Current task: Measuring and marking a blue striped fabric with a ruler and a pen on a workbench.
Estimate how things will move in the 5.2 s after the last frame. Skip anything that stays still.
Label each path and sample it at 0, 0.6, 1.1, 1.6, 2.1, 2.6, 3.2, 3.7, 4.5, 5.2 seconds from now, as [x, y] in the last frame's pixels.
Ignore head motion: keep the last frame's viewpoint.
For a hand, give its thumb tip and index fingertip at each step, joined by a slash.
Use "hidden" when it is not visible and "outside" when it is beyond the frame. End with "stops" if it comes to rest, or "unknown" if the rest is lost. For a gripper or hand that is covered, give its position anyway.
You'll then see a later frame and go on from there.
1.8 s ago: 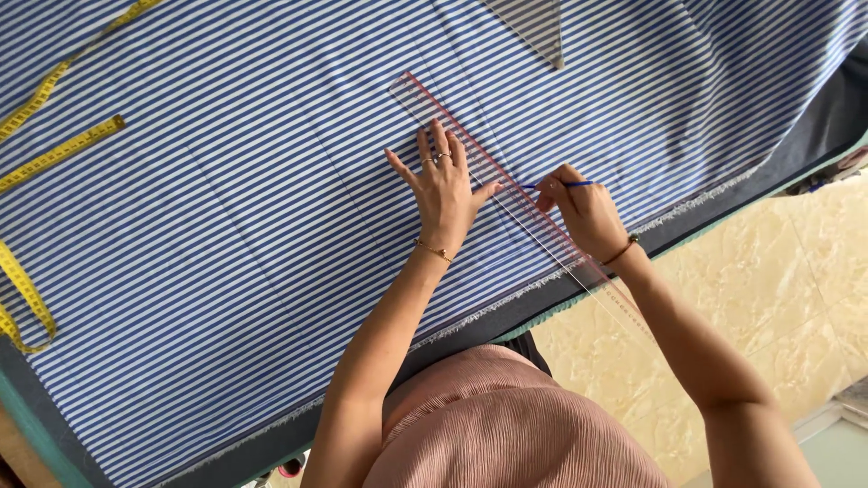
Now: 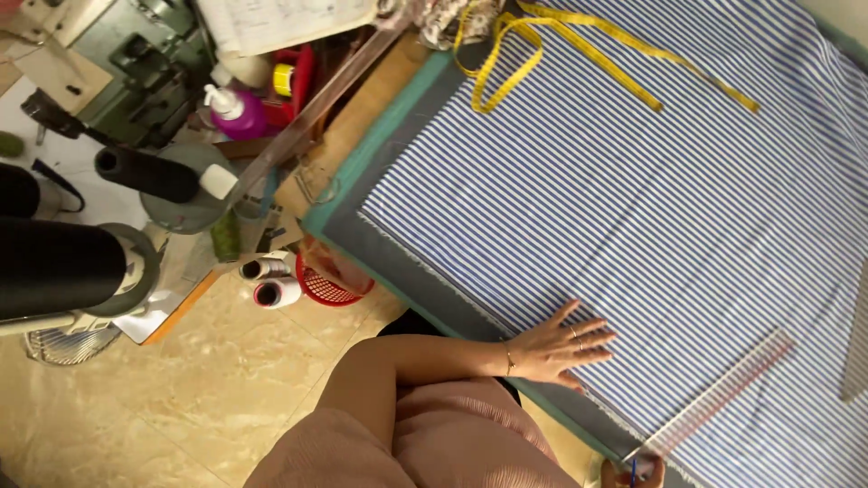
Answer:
clear ruler with red markings: [667, 439] [671, 447] [674, 453] outside [639, 486] [642, 479] [645, 480] [646, 487] [646, 476] [643, 474]
thin blue pen: [633, 469] [640, 476] [646, 481] outside outside outside outside [792, 468] [798, 385] [843, 450]
left hand: [582, 390]/[612, 346] [583, 396]/[613, 363] [596, 404]/[623, 375] [657, 425]/[691, 401] [678, 424]/[706, 401] [674, 421]/[705, 399] [675, 425]/[708, 399] [681, 428]/[712, 405] [683, 429]/[709, 397] [681, 425]/[706, 394]

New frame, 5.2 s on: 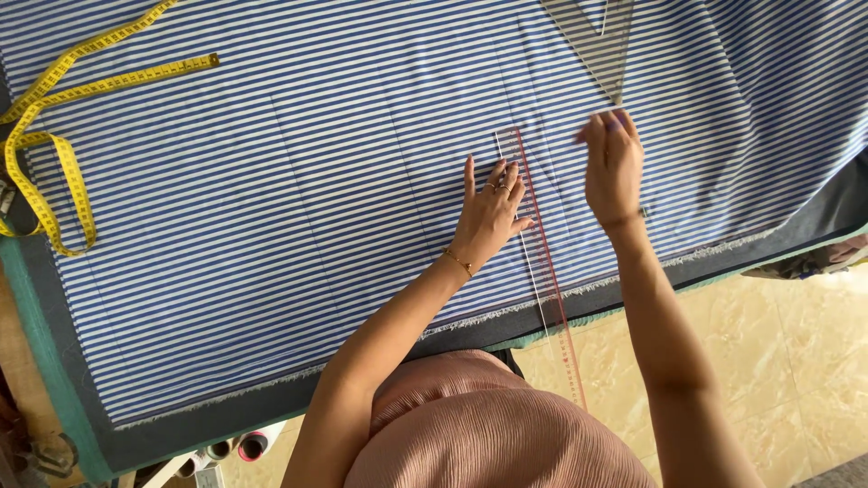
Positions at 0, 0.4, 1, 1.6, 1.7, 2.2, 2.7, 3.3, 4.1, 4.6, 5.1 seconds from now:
clear ruler with red markings: [545, 289] [549, 288] [521, 259] [514, 228] [513, 228] [510, 230] [522, 236] [534, 267] [541, 254] [543, 266] [545, 268]
thin blue pen: [605, 127] [574, 346] [545, 295] [537, 260] [536, 260] [532, 265] [543, 279] [562, 334] [582, 340] [580, 345] [581, 348]
left hand: [532, 223]/[519, 182] [525, 216]/[512, 174] [479, 220]/[453, 173] [467, 232]/[442, 186] [467, 230]/[441, 185] [471, 229]/[446, 183] [485, 231]/[465, 188] [522, 219]/[512, 170] [524, 216]/[521, 182] [525, 215]/[521, 195] [525, 216]/[522, 186]
right hand: [594, 123]/[581, 140] [548, 350]/[576, 324] [521, 301]/[535, 269] [511, 267]/[529, 235] [512, 266]/[529, 236] [508, 268]/[525, 237] [520, 282]/[542, 251] [540, 322]/[558, 299] [555, 323]/[572, 305] [547, 329]/[566, 308] [544, 334]/[567, 310]

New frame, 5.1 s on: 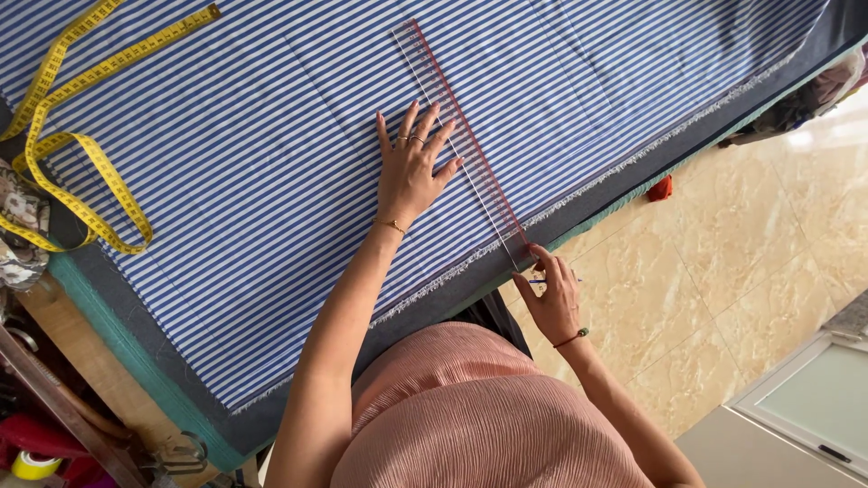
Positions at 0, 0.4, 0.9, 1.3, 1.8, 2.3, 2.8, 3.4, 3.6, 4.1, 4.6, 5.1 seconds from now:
thin blue pen: [553, 281] [535, 304] [556, 286] [557, 284] [556, 287] [558, 289] [556, 286] [561, 272] [568, 208] [447, 2] outside outside
right hand: [514, 276]/[531, 245] [508, 299]/[521, 259] [528, 282]/[539, 246] [525, 280]/[535, 246] [525, 283]/[535, 250] [524, 285]/[535, 253] [523, 282]/[532, 250] [546, 255]/[549, 232] [554, 184]/[536, 167] outside/[428, 0] outside outside

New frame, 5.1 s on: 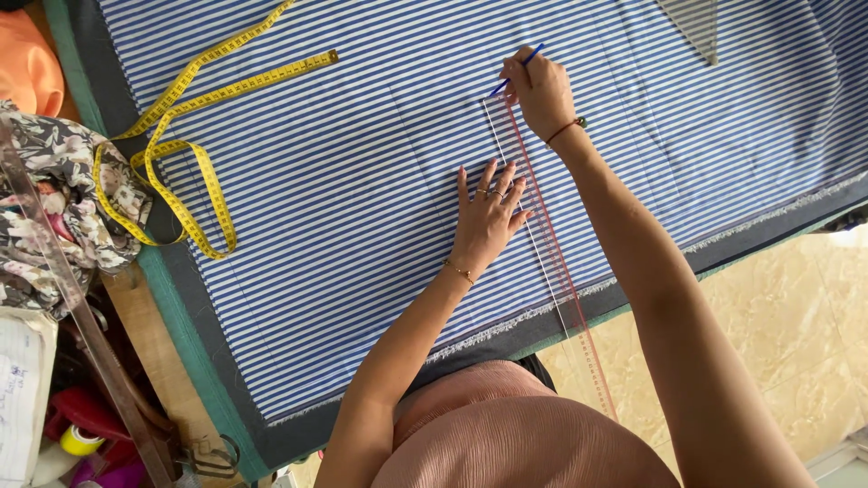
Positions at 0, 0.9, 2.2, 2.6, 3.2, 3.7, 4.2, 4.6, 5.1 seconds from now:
clear ruler with red markings: [556, 264] [553, 261] [488, 216] [486, 218] [557, 253] [548, 274] [545, 283] stops
thin blue pen: [518, 69] [600, 303] [579, 253] [569, 252] [608, 332] [591, 356] stops
left hand: [532, 212]/[523, 182] [528, 204]/[521, 174] [401, 318]/[355, 318] [401, 315]/[353, 314] [464, 260]/[433, 229] [502, 229]/[490, 189] [503, 213]/[502, 177] [510, 217]/[507, 184] [510, 221]/[504, 186]
right hand: [509, 57]/[507, 71] [583, 300]/[589, 288] [554, 267]/[548, 230] [543, 268]/[540, 232] [580, 326]/[595, 292] [561, 351]/[581, 319] [552, 360]/[570, 323] stops

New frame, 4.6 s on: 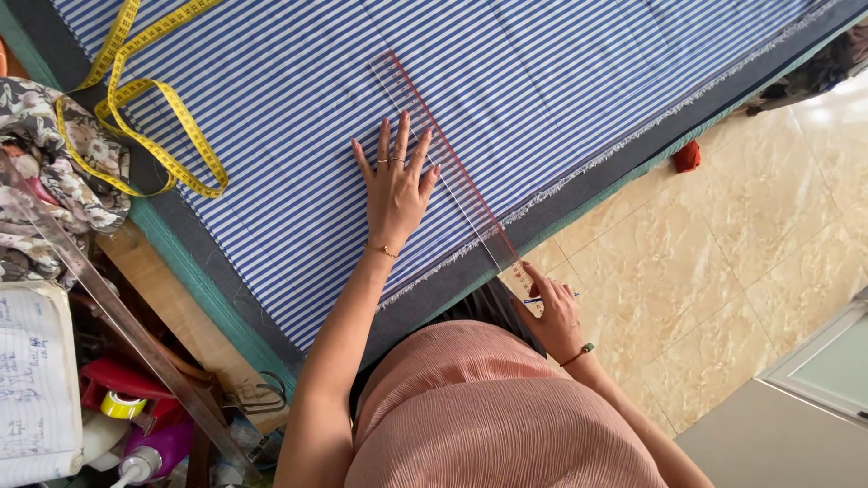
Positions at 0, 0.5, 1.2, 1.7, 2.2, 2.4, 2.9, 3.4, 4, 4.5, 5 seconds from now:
thin blue pen: [549, 297] [548, 295] [552, 297] [554, 283] [452, 91] [396, 55] [386, 47] [379, 40] [380, 34] [445, 60] [541, 285]
left hand: [440, 165]/[430, 130] [440, 170]/[428, 133] [440, 169]/[433, 138] [442, 166]/[432, 137] [435, 171]/[410, 127] [437, 176]/[399, 115] [442, 178]/[405, 112] [443, 177]/[406, 114] [445, 176]/[406, 113] [445, 177]/[408, 112] [454, 192]/[396, 131]
right hand: [514, 300]/[526, 262] [514, 299]/[525, 261] [517, 301]/[527, 263] [519, 283]/[528, 251] [437, 89]/[425, 98] [392, 37]/[388, 56] [373, 27]/[380, 49] [369, 11]/[375, 33] [361, 14]/[373, 33] [427, 61]/[432, 77] [526, 280]/[528, 272]

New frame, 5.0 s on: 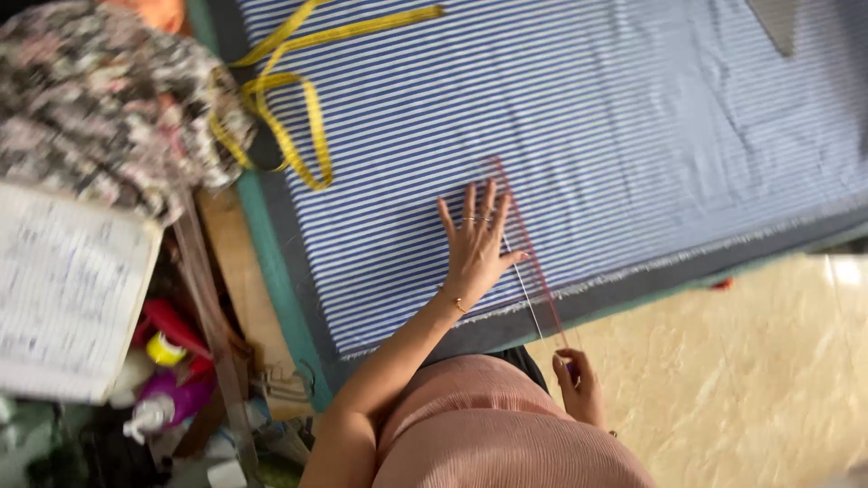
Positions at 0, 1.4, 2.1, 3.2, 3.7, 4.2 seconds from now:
clear ruler with red markings: [545, 314] [387, 335] [401, 332] [374, 335] [370, 327] [374, 324]
thin blue pen: [571, 370] [521, 252] [518, 262] [515, 298] [517, 312] [518, 306]
left hand: [529, 258]/[505, 191] [395, 365]/[389, 368] [412, 362]/[401, 366] [376, 358]/[375, 380] [375, 361]/[374, 378] [381, 355]/[374, 382]
right hand: [558, 360]/[561, 354] [501, 254]/[488, 247] [490, 270]/[481, 263] [501, 307]/[481, 304] [504, 347]/[482, 339] [508, 344]/[486, 335]

